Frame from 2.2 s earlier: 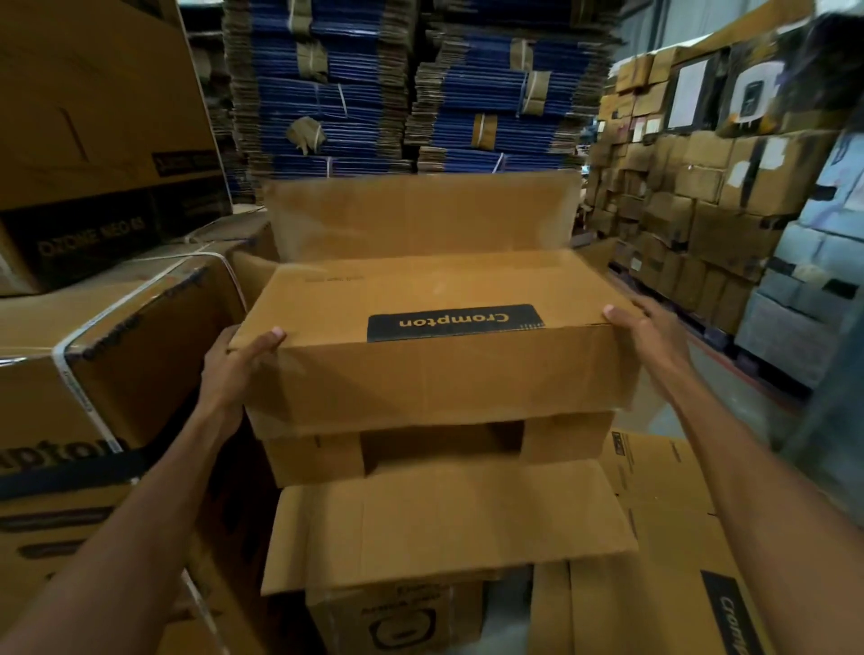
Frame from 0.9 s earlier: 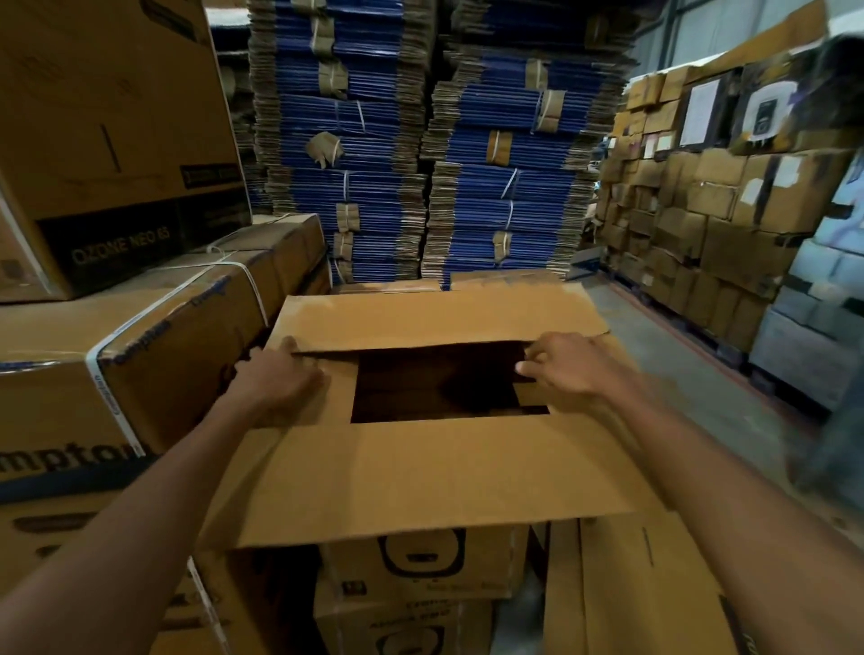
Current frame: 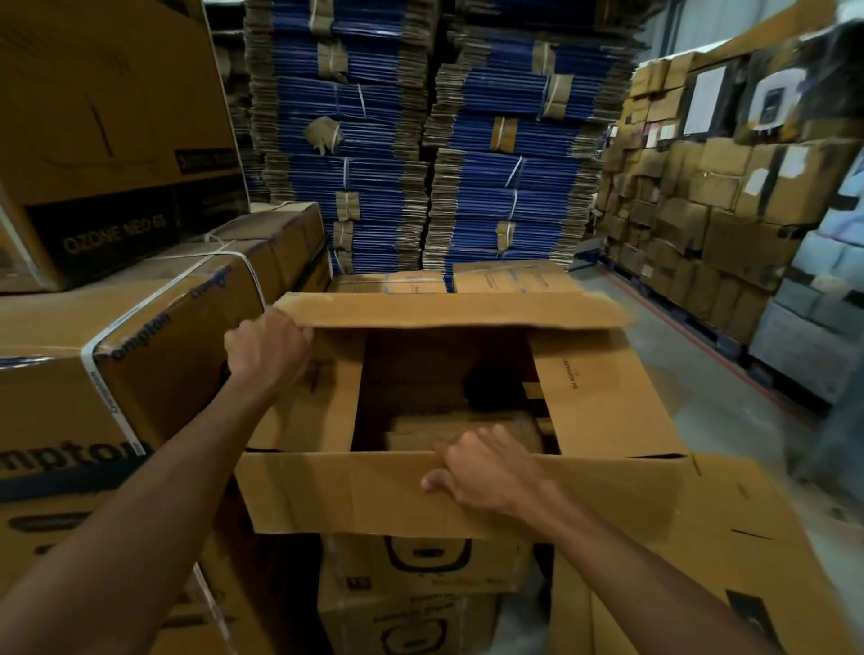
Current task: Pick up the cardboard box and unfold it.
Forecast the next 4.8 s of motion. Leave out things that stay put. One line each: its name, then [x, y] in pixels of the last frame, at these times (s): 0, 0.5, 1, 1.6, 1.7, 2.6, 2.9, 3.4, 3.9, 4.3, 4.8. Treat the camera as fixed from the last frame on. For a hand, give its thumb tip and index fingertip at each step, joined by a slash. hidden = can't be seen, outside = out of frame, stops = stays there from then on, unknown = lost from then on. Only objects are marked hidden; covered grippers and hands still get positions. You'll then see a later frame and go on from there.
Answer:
brown Crompton cardboard box: [452, 412] [459, 403] [453, 386] [428, 380] [427, 382] [458, 379] [464, 383] [502, 380] [489, 381] [429, 364] [445, 413]
left hand: [303, 316]/[275, 327] [376, 313]/[351, 277] [363, 376]/[329, 321] [174, 313]/[168, 310] [197, 337]/[198, 343] [265, 356]/[268, 387] [281, 362]/[283, 384] [329, 320]/[343, 343] [361, 301]/[375, 327] [350, 308]/[385, 334] [418, 444]/[437, 446]
right hand: [419, 476]/[440, 465] [427, 496]/[448, 489] [420, 411]/[429, 390] [442, 386]/[456, 375] [439, 391]/[452, 374] [623, 320]/[659, 302] [623, 329]/[664, 327] [336, 535]/[337, 543] [525, 395]/[533, 381] [375, 272]/[395, 251] [426, 397]/[418, 408]

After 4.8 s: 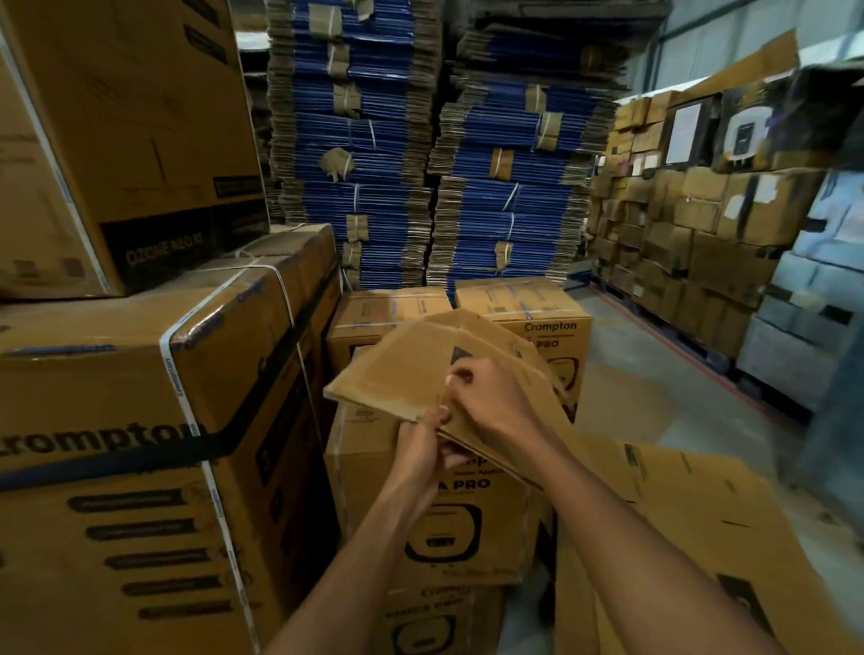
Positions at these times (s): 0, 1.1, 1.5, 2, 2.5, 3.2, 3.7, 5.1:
brown Crompton cardboard box: [466, 392] [642, 413] [850, 489] [824, 654] outside stops
left hand: [446, 413]/[461, 417] [544, 425]/[541, 416] [729, 505]/[727, 493] outside outside outside [556, 548]/[563, 551] outside
right hand: [451, 376]/[443, 386] [775, 473]/[761, 461] outside outside outside outside [678, 576]/[663, 566] outside

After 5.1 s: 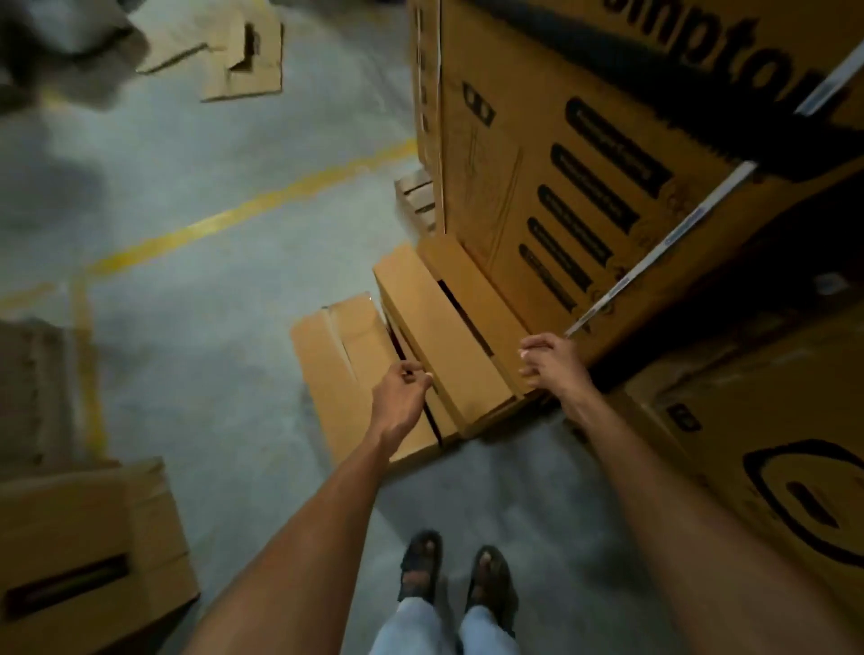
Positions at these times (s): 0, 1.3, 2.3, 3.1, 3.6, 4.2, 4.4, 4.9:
brown Crompton ceiling fan box: [456, 331] [433, 311] hidden hidden hidden hidden hidden outside
left hand: [429, 372]/[424, 367] [409, 357]/[371, 338] unknown
right hand: [522, 355]/[519, 347] [502, 340]/[531, 333] unknown

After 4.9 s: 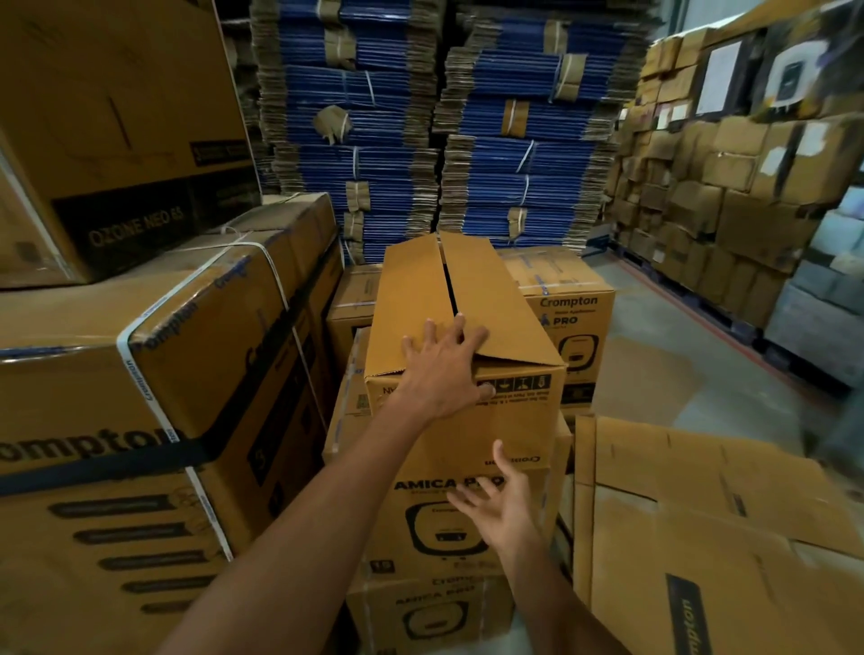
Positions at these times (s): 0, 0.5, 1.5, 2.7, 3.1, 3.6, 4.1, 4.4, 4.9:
brown Crompton ceiling fan box: [459, 344] [470, 320] [466, 346] [474, 348] [470, 347] [483, 344] stops
left hand: [495, 390]/[485, 328] [482, 316]/[444, 272] [481, 471]/[489, 476] [467, 346]/[466, 324] [502, 348]/[489, 331] [534, 352]/[507, 301] [541, 374]/[511, 299] [523, 351]/[533, 323] [481, 357]/[475, 348]
right hand: [486, 442]/[492, 460] [498, 382]/[549, 373] [480, 390]/[433, 354] [474, 355]/[469, 345] [498, 328]/[493, 297] [530, 283]/[525, 285] [556, 264]/[536, 284] [530, 332]/[523, 340] [486, 403]/[487, 350]

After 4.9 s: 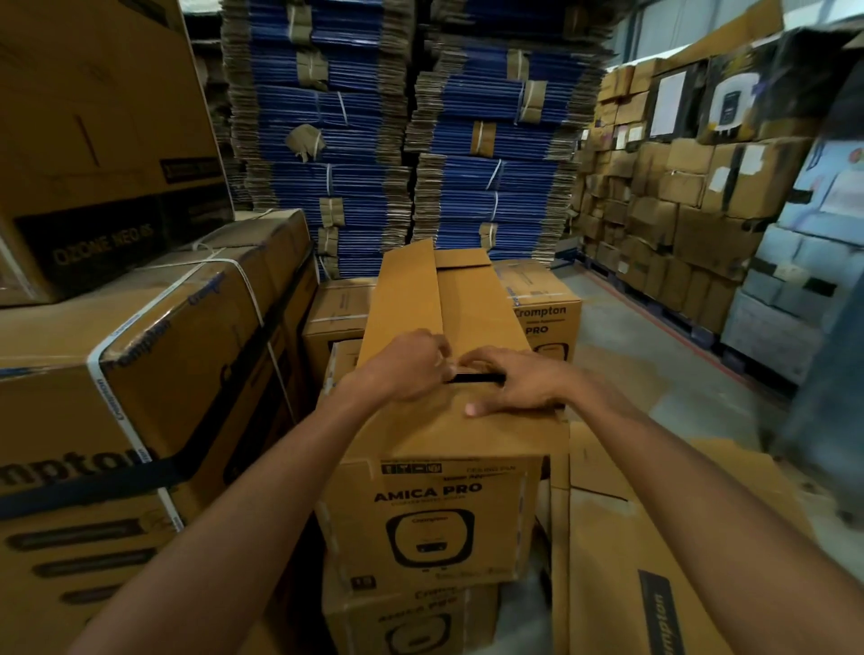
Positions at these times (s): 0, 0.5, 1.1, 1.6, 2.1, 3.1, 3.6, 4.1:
brown Crompton ceiling fan box: [452, 358] [455, 361] [449, 358] [442, 351] [445, 352] [472, 368] [467, 363] [476, 369]
left hand: [456, 366]/[450, 357] [377, 301]/[376, 288] [440, 314]/[412, 292] [408, 328]/[390, 285] [418, 327]/[393, 289] [376, 318]/[373, 321] [282, 304]/[302, 300] [289, 335]/[299, 303]
right hand: [461, 409]/[461, 359] [482, 423]/[473, 357] [444, 298]/[441, 310] [482, 304]/[480, 286] [522, 307]/[514, 282] [462, 337]/[462, 311] [460, 338]/[459, 313] [481, 353]/[493, 351]

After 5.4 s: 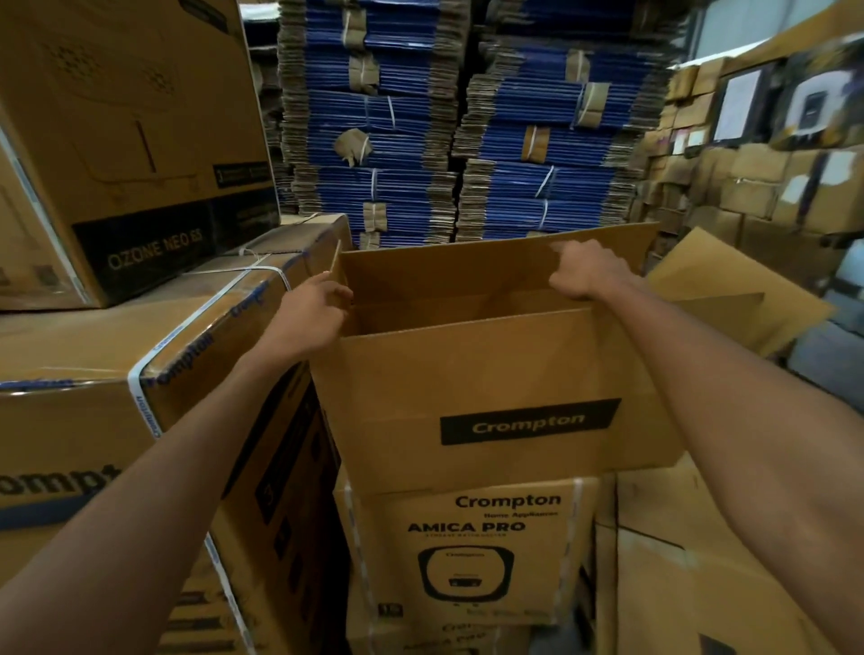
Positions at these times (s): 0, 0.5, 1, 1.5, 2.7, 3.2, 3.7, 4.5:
brown Crompton ceiling fan box: [513, 371] [512, 378] [514, 368] [506, 330] [505, 347] [510, 387] [508, 365] [503, 352]
left hand: [338, 313]/[354, 289] [322, 354]/[351, 350] [403, 438]/[362, 429] [363, 365]/[342, 356] unknown
right hand: [561, 276]/[555, 247] [643, 322]/[680, 286] [651, 415]/[688, 407] [663, 336]/[700, 314] [659, 307]/[671, 311] [515, 395]/[527, 354] [530, 407]/[557, 389] [541, 400]/[564, 385]

